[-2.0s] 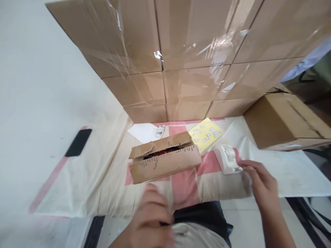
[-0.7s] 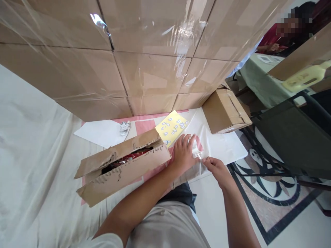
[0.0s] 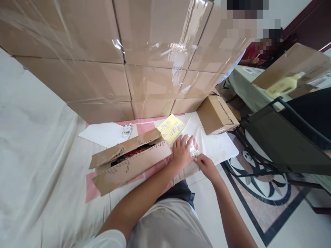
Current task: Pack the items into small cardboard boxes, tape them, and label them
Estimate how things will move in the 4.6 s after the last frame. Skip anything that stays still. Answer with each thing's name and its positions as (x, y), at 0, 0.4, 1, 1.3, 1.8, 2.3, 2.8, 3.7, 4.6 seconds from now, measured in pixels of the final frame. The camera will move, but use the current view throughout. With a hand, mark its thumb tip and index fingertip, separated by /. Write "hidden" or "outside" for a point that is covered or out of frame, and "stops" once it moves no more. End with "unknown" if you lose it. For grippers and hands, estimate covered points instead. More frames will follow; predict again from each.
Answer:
small cardboard box with red item inside: (131, 161) (131, 161) (131, 161) (131, 161) (140, 156) (142, 156) (142, 155) (140, 155) (130, 157)
strip of clear tape: (195, 158) (202, 162) (170, 181) (146, 183) (92, 185) (117, 169) (113, 164) (109, 163) hidden
left hand: (193, 155)/(192, 136) (199, 153)/(198, 140) (168, 213)/(174, 206) (124, 200)/(130, 202) (87, 188)/(84, 186) (114, 172)/(113, 172) (112, 169)/(112, 156) (108, 149)/(106, 148) unknown
right hand: (194, 158)/(201, 165) (204, 165)/(205, 172) (171, 171)/(174, 176) (174, 155)/(174, 143) (162, 145)/(153, 148) (164, 147)/(154, 149) (164, 147)/(155, 151) (165, 149)/(155, 150) (177, 120)/(176, 122)

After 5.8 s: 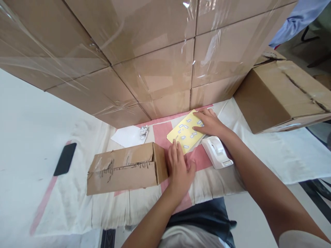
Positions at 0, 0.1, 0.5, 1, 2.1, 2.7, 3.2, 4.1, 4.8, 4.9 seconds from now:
small cardboard box with red item inside: (127, 168) (127, 168) (127, 168) (127, 168) (127, 168) (127, 168) (127, 168) (127, 168) (119, 173) (119, 172)
small white label sticker: hidden hidden hidden hidden hidden hidden (190, 133) hidden (112, 198) (113, 197)
left hand: (191, 161)/(181, 142) (192, 162)/(184, 142) (196, 146)/(196, 133) (191, 136)/(189, 132) (189, 135)/(194, 134) (190, 134)/(195, 134) (189, 132)/(191, 132) (191, 194)/(184, 178) (120, 194)/(127, 173) (120, 194)/(127, 174)
right hand: (193, 128)/(192, 115) (193, 128)/(192, 116) (193, 128)/(192, 115) (198, 123)/(194, 114) (195, 126)/(193, 116) (195, 126)/(193, 116) (195, 125)/(193, 115) (180, 151)/(181, 152) (156, 176)/(161, 175) (154, 177)/(159, 176)

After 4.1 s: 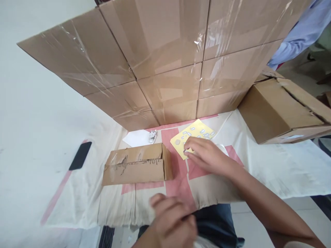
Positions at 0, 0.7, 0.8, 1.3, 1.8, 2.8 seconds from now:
small cardboard box with red item inside: (137, 164) (132, 167) (132, 167) (130, 167) (129, 166) (123, 163)
left hand: (196, 191)/(190, 175) (132, 185)/(138, 168) (132, 186)/(138, 169) (134, 187)/(139, 172) (135, 187)/(140, 171) (138, 183)/(140, 170)
right hand: (187, 152)/(187, 153) (163, 174)/(167, 175) (161, 176)/(166, 175) (160, 178)/(165, 175) (162, 179)/(165, 176) (162, 166)/(163, 164)

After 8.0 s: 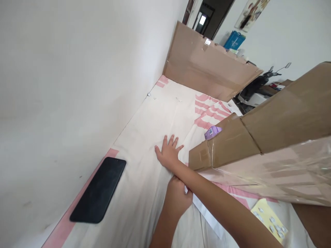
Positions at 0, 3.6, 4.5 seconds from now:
small cardboard box with notched flaps: hidden (227, 224) (259, 237)
purple tissue pack: (213, 132) hidden outside
left hand: (188, 188)/(194, 172) (176, 168)/(171, 167) outside/(227, 242)
right hand: (156, 146)/(166, 136) outside/(212, 246) outside

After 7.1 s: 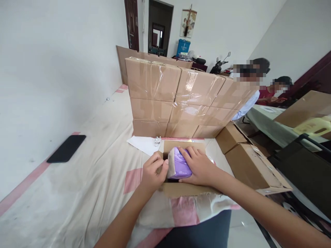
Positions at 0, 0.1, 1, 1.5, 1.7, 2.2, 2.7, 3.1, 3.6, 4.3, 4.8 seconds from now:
small cardboard box with notched flaps: (185, 170) (186, 171) (186, 169) (189, 172) (181, 167) (173, 153) (174, 153) (173, 154) (172, 155) (165, 155) (146, 181)
purple tissue pack: (180, 164) (179, 165) (176, 173) (185, 170) (178, 167) (173, 150) hidden hidden hidden hidden hidden
left hand: (166, 160)/(162, 173) (167, 160)/(163, 173) (166, 160)/(162, 172) (163, 198)/(172, 163) (149, 197)/(166, 160) (157, 158)/(151, 138) (158, 155)/(163, 148) (157, 153)/(163, 148) (153, 153)/(160, 147) (151, 153)/(149, 139) (130, 174)/(127, 158)
right hand: (178, 182)/(176, 149) (176, 184)/(175, 150) (180, 181)/(174, 171) (232, 187)/(203, 168) (221, 177)/(206, 152) (189, 155)/(195, 139) (191, 151)/(187, 145) (191, 152)/(186, 145) (219, 157)/(215, 155) (214, 165)/(211, 172) (212, 164)/(212, 172)

